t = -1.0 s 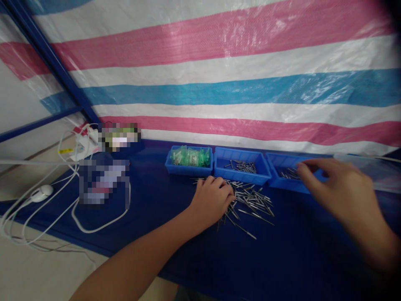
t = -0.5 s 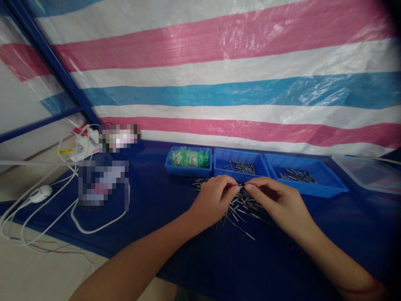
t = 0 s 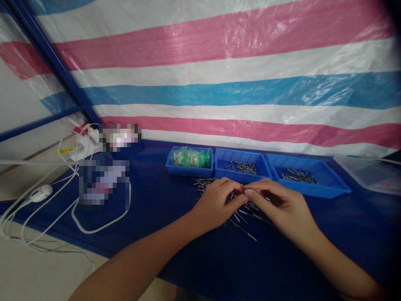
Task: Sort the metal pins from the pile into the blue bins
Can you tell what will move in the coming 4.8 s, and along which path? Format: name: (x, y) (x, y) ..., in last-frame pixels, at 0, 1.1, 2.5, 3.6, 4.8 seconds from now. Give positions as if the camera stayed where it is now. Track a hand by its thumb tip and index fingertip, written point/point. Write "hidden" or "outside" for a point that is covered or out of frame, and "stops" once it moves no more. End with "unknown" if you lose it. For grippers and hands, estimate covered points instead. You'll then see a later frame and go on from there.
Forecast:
left hand: (249, 198)/(245, 198) (247, 220)/(238, 211) (248, 200)/(245, 198) (226, 233)/(226, 219) (230, 205)/(227, 204)

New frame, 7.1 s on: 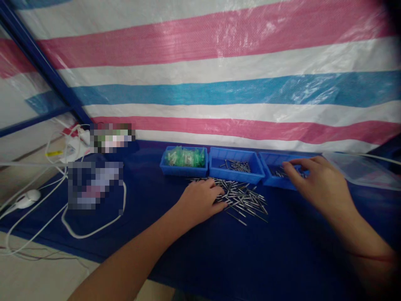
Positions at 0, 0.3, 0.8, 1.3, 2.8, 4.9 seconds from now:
left hand: (227, 204)/(223, 196) (227, 202)/(223, 199) (234, 193)/(234, 194) (236, 196)/(234, 194) (241, 193)/(240, 199) unknown
right hand: (286, 165)/(289, 166) (269, 173)/(268, 171) (236, 195)/(234, 193) (239, 190)/(238, 192) (246, 191)/(247, 192) (276, 169)/(272, 169)

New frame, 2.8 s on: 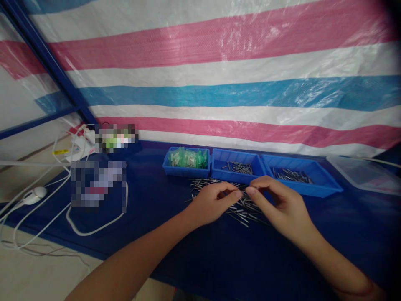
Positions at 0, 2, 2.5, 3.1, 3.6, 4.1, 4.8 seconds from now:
thin metal pin: hidden hidden hidden hidden (230, 182) (230, 185) (277, 157)
right hand: (249, 192)/(249, 193) (279, 171)/(274, 171) (246, 189)/(241, 190) (226, 192)/(222, 192) (235, 185)/(235, 180) (235, 188)/(232, 186) (287, 163)/(287, 169)

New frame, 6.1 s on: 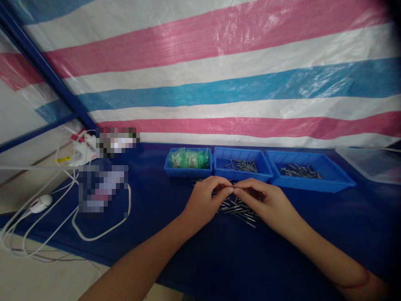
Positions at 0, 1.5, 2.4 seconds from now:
thin metal pin: (233, 186) (262, 155) hidden
left hand: (233, 190)/(232, 190) (233, 199)/(230, 190) (227, 188)/(227, 189)
right hand: (235, 192)/(232, 192) (279, 165)/(277, 170) (246, 187)/(242, 184)

